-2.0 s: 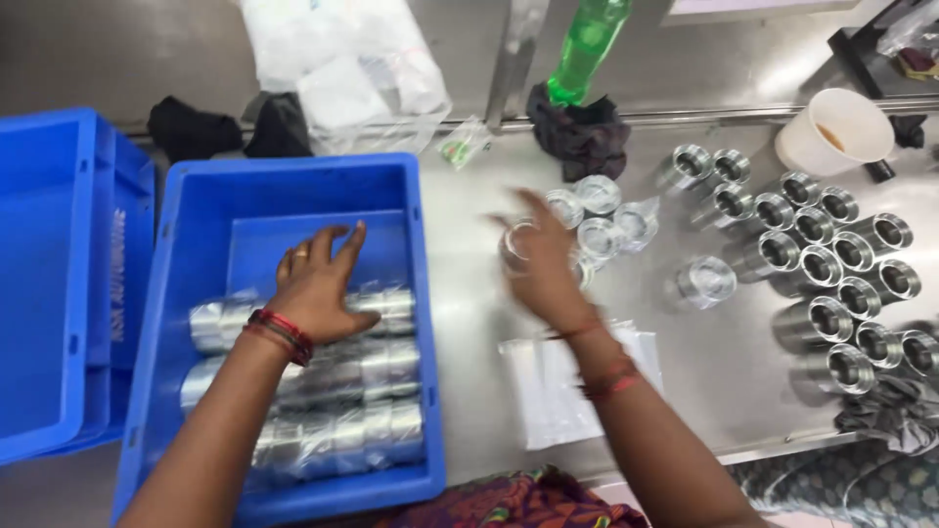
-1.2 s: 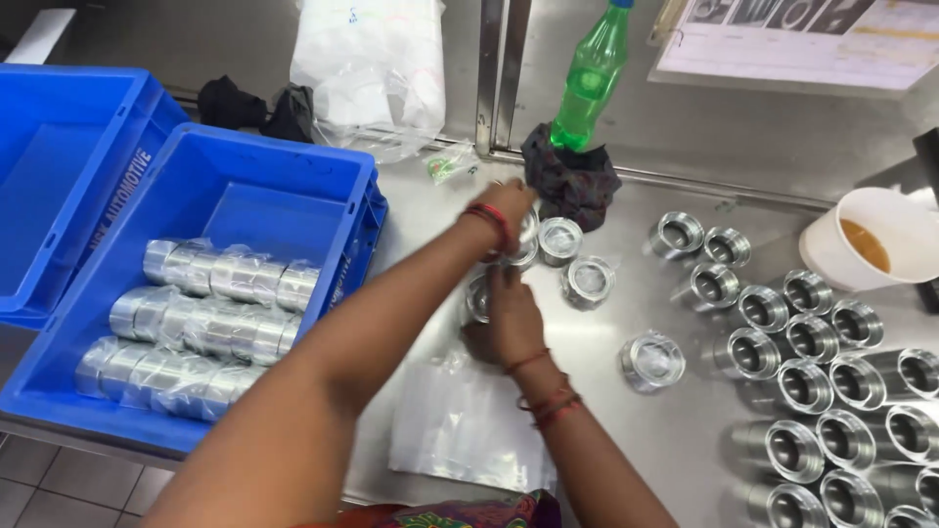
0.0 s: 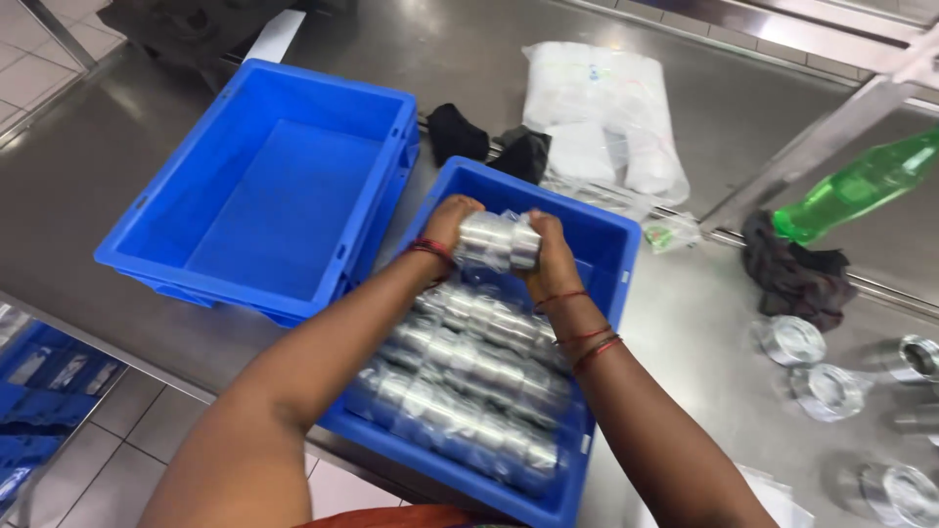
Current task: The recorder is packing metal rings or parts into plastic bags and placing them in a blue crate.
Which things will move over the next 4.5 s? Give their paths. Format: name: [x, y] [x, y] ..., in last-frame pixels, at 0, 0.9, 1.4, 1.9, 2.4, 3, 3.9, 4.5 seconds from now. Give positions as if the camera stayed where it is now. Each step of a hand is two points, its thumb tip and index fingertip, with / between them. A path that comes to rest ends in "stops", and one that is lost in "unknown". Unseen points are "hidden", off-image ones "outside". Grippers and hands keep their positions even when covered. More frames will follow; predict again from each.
stack of bagged metal rings: [496, 242] [463, 255] [461, 264] stops
stack of bagged metal rings: [826, 390] [828, 381] [811, 360] [790, 397] [561, 283] [592, 304] stops
left hand: [473, 205]/[486, 208] [500, 234]/[488, 229] [749, 351]/[781, 324] [747, 408]/[731, 355] [531, 316]/[561, 253] [663, 409]/[678, 380] outside outside
right hand: [542, 214]/[528, 215] [807, 397]/[887, 394] [770, 386]/[820, 362] [780, 412]/[791, 382] [545, 270]/[558, 247] outside outside outside

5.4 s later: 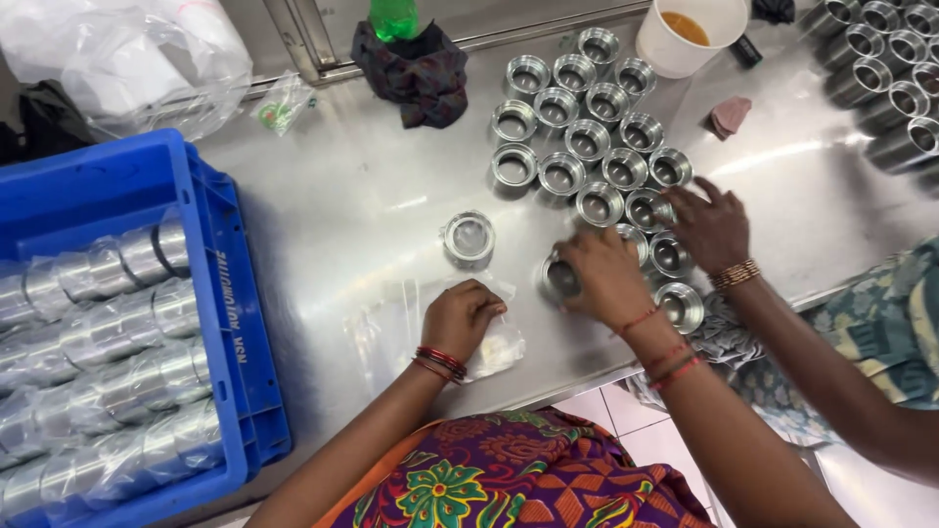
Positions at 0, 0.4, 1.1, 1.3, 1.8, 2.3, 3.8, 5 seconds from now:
threaded metal ring: [565, 276] [554, 314] [518, 297] [517, 246] [444, 191] stops
threaded metal ring: [514, 166] [514, 166] [514, 166] [514, 166] [510, 220] [531, 303] [489, 203] [489, 203]
threaded metal ring: [562, 175] [562, 175] [562, 175] [562, 175] [562, 175] [562, 175] [548, 289] [533, 280]
left hand: [502, 312]/[499, 311] [526, 303]/[530, 293] [497, 304]/[496, 286] [509, 338]/[504, 325] [479, 311]/[476, 308] [513, 295]/[513, 287] [472, 312]/[471, 305] [484, 322]/[465, 292]
right hand: [565, 308]/[558, 254] [534, 345]/[523, 287] [514, 312]/[519, 287] [530, 281]/[521, 249] [504, 238]/[522, 162] [522, 341]/[495, 270] [551, 318]/[533, 267] [540, 292]/[537, 277]

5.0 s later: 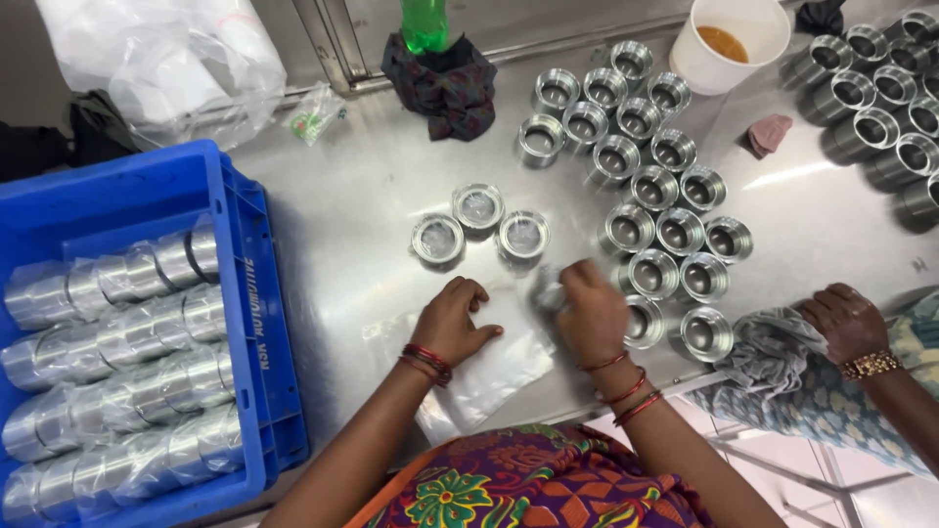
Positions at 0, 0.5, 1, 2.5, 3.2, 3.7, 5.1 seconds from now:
stack of bagged metal rings: [164, 264] [164, 264] [164, 264] [164, 264] [164, 264] [164, 264] [193, 261]
threaded metal ring: [552, 289] [473, 222] stops
threaded metal ring: [638, 321] [638, 321] [633, 341] [457, 322] [479, 333] [315, 348] [89, 269]
left hand: [502, 330]/[483, 300] [517, 323]/[513, 324] [514, 340]/[506, 334] [446, 333]/[440, 329] [464, 325]/[455, 321] [386, 346]/[364, 315] [219, 279]/[223, 219]
right hand: [558, 301]/[556, 286] [616, 310]/[597, 265] [644, 380]/[617, 307] [500, 335]/[469, 292] [492, 352]/[483, 299] [407, 311]/[402, 305] [231, 235]/[231, 233]

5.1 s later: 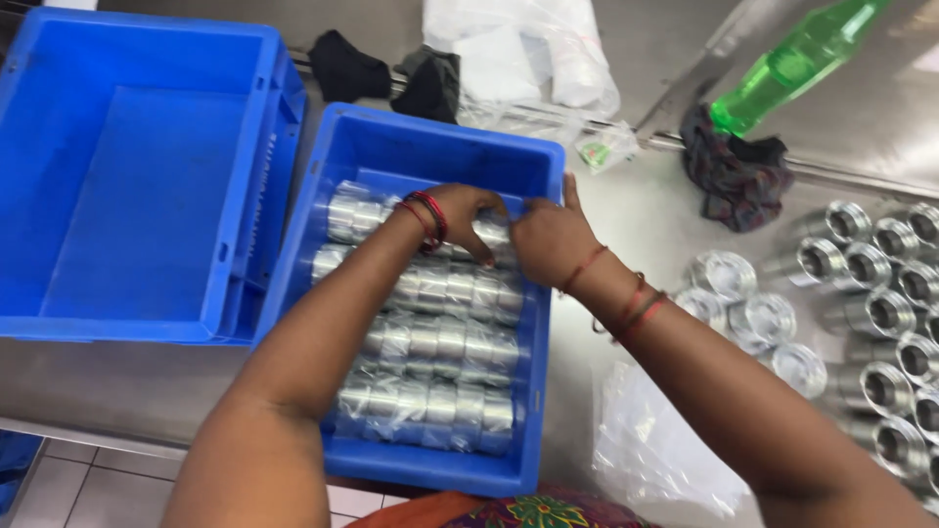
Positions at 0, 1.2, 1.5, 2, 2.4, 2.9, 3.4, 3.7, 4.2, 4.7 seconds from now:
stack of bagged metal rings: [458, 235] [477, 251] stops
threaded metal ring: hidden [922, 461] [872, 494] [864, 496] [794, 442] [833, 407] [806, 362] stops
threaded metal ring: outside outside outside outside outside outside [885, 478] [928, 517] [783, 467] [849, 432]
left hand: [488, 267]/[503, 211] [756, 465]/[752, 454] [764, 457]/[759, 451] [880, 492]/[887, 484] [782, 450]/[782, 420] [768, 480]/[770, 458] [774, 449]/[775, 437] [885, 490]/[888, 482] [724, 449]/[716, 421] [718, 471]/[727, 454]
right hand: [535, 238]/[524, 233] [865, 486]/[908, 434] [825, 506]/[854, 458] [828, 503]/[817, 441] [762, 445]/[777, 430] [816, 439]/[838, 404] [830, 499]/[825, 428] outside/[801, 442] [749, 461]/[739, 424] [763, 431]/[773, 389]

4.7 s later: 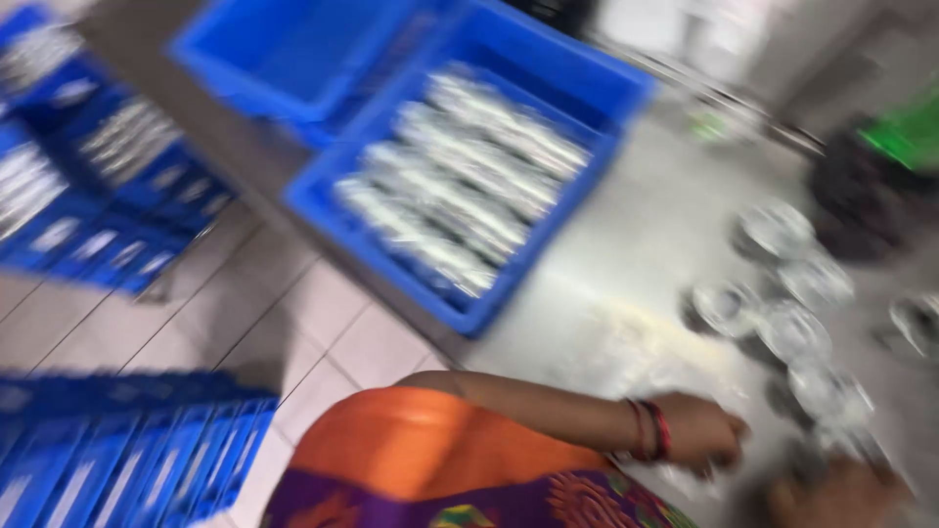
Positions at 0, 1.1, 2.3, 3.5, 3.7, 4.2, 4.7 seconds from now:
threaded metal ring: [848, 444] outside stops
threaded metal ring: outside outside outside [838, 521] [828, 488] [819, 470] [885, 445]
small clear plastic bag: hidden hidden hidden [823, 491] [839, 479] [847, 495] [873, 463]
left hand: [705, 471]/[722, 460] [814, 476]/[816, 468] [782, 471]/[787, 440] [842, 485]/[848, 479] [840, 479]/[845, 470] [857, 472]/[864, 465] [797, 437]/[804, 415]
right hand: [778, 460]/[809, 422] outside/[808, 470] [824, 506]/[853, 496] [749, 505]/[783, 457] [745, 500]/[761, 454] [721, 447]/[760, 414] [798, 430]/[869, 431]

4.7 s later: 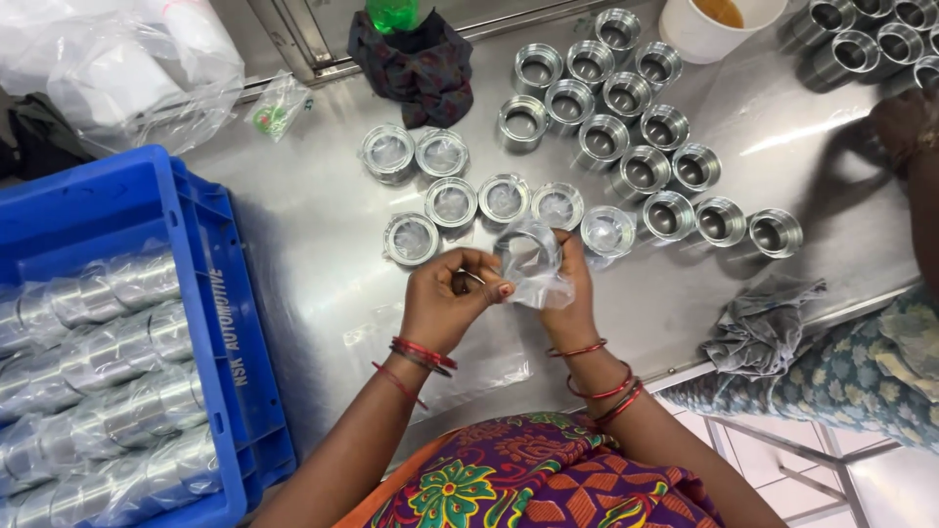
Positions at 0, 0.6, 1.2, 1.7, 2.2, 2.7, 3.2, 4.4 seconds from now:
threaded metal ring: [411, 241] [411, 241] [389, 247] [270, 249] stops
threaded metal ring: [450, 202] [450, 202] [420, 199] [336, 182] stops
threaded metal ring: [503, 198] [503, 198] [474, 201] [392, 181] stops
threaded metal ring: [556, 207] [556, 207] [529, 203] [354, 236] stops
threaded metal ring: [606, 232] [606, 232] [577, 209] [422, 131] stops
threaded metal ring: [528, 257] [548, 292] [550, 257] [320, 293] [331, 291] stops
threaded metal ring: [522, 119] [522, 119] [522, 119] [499, 132] [557, 287] [543, 307] [515, 277] [486, 220]
threaded metal ring: [644, 169] [644, 169] [644, 169] [644, 169] [644, 169] [644, 169] [644, 169] [552, 302]
small clear plastic bag: [534, 274] [546, 296] [547, 256] [319, 292] [331, 291] stops
small clear plastic bag: hidden hidden hidden hidden [489, 325] [549, 311] [513, 286] [486, 220]
left hand: [505, 287]/[498, 266] [533, 304]/[527, 271] [522, 251]/[522, 200] [404, 278]/[397, 250] [499, 307]/[499, 302] [533, 288]/[532, 277] [495, 283]/[498, 266] [517, 312]/[511, 300]
right hand: [512, 273]/[542, 233] [554, 305]/[561, 296] [558, 293]/[610, 188] [485, 175]/[471, 109] [567, 304]/[549, 252] [511, 343]/[504, 259] [521, 312]/[510, 279] [546, 330]/[521, 268]

